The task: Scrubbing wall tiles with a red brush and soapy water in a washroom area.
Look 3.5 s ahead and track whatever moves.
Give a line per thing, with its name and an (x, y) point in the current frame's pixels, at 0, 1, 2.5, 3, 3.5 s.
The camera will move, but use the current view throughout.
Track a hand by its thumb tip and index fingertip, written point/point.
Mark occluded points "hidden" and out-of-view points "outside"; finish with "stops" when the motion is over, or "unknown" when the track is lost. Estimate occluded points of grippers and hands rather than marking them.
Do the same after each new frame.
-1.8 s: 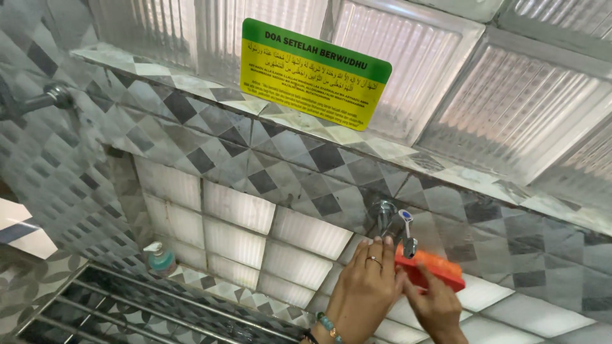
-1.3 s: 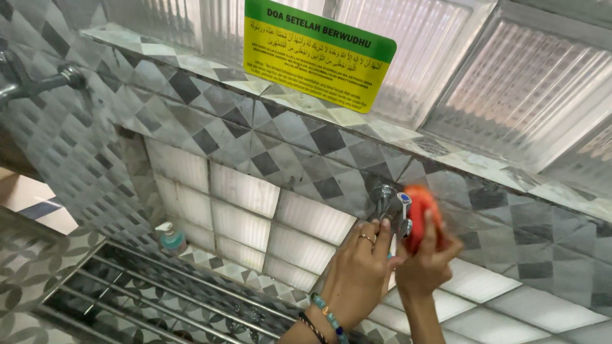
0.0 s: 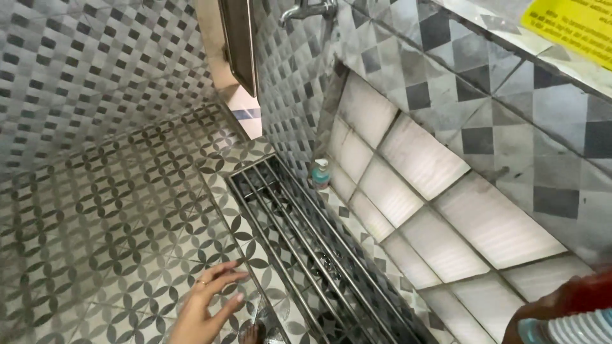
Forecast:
red scrub brush with orange bristles: (585, 295) (543, 274) (428, 127) (476, 179) (552, 124)
left hand: (242, 298)/(245, 275) (384, 75)/(390, 11) (385, 90)/(388, 11) (381, 88)/(385, 11) (368, 96)/(384, 40)
right hand: (589, 295)/outside (530, 250)/(558, 290) (427, 145)/(452, 139) (469, 168)/(509, 182) (499, 137)/(554, 148)

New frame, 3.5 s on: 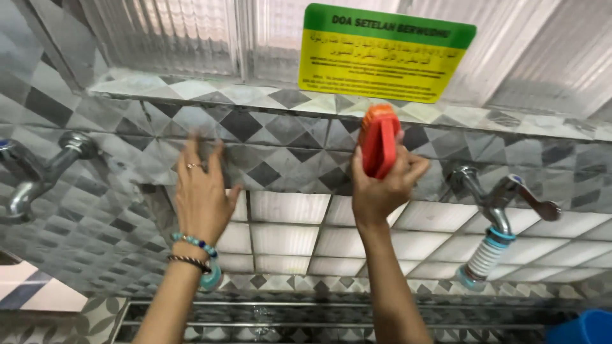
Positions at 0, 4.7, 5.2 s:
red scrub brush with orange bristles: (380, 140) (255, 158) (323, 140)
right hand: (358, 163)/(394, 155) (223, 175)/(219, 144) (298, 152)/(313, 136)

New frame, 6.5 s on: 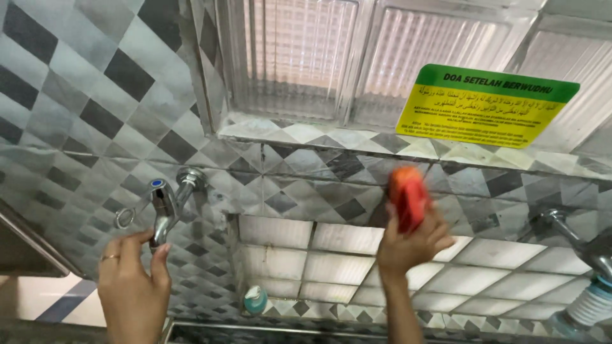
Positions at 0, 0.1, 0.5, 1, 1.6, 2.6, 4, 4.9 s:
red scrub brush with orange bristles: (408, 198) (450, 152) (452, 172) (447, 186) (409, 186) (330, 207) (253, 141) (246, 176)
left hand: (166, 244)/(149, 228) (167, 242)/(151, 228) (172, 243)/(147, 216) (171, 242)/(151, 219) (194, 232)/(162, 206) (177, 233)/(159, 212) (150, 239)/(146, 216) (143, 233)/(135, 209)
right hand: (387, 205)/(426, 205) (406, 172)/(451, 175) (412, 179)/(454, 186) (435, 190)/(487, 197) (403, 197)/(436, 194) (320, 217)/(312, 199) (236, 170)/(226, 148) (235, 196)/(220, 175)

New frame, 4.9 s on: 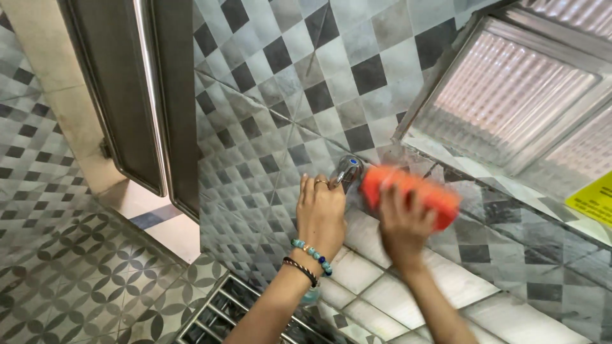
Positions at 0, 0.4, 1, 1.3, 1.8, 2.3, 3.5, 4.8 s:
red scrub brush with orange bristles: (410, 195) (420, 186) (426, 199) (415, 208) (392, 207) (397, 193) (418, 185) (392, 167)
right hand: (390, 206)/(389, 185) (394, 199)/(396, 178) (411, 224)/(396, 206) (412, 231)/(391, 218) (389, 237)/(371, 227) (392, 233)/(374, 222) (415, 225)/(400, 219) (394, 205)/(368, 193)

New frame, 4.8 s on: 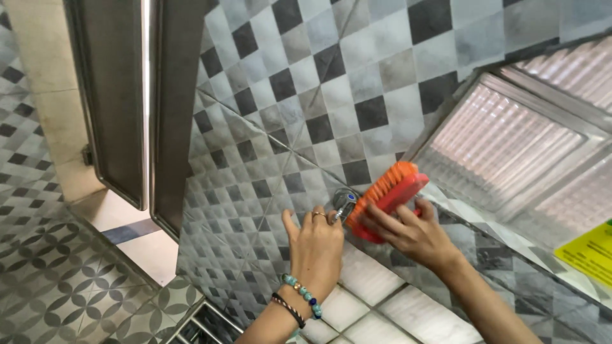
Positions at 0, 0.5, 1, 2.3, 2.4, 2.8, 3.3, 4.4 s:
red scrub brush with orange bristles: (387, 200) (458, 213) (465, 187) (497, 213) (476, 199) (456, 192) (442, 188) (564, 108)
left hand: (330, 243)/(333, 217) (329, 237)/(336, 220) (328, 230)/(333, 216) (332, 244)/(336, 222) (328, 236)/(335, 223) (330, 237)/(336, 225) (332, 238)/(338, 225) (329, 254)/(337, 221)
right hand: (387, 239)/(361, 225) (471, 234)/(465, 203) (455, 206)/(481, 155) (475, 220)/(492, 166) (458, 210)/(476, 160) (444, 202)/(459, 153) (434, 210)/(457, 168) (530, 128)/(533, 109)

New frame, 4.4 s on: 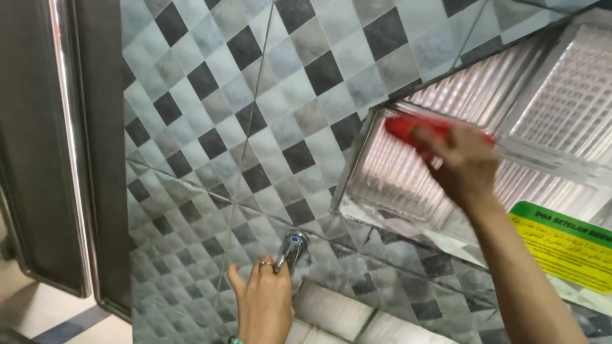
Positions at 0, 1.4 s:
red scrub brush with orange bristles: (432, 133) (434, 151)
right hand: (417, 150)/(412, 136) (443, 157)/(477, 138)

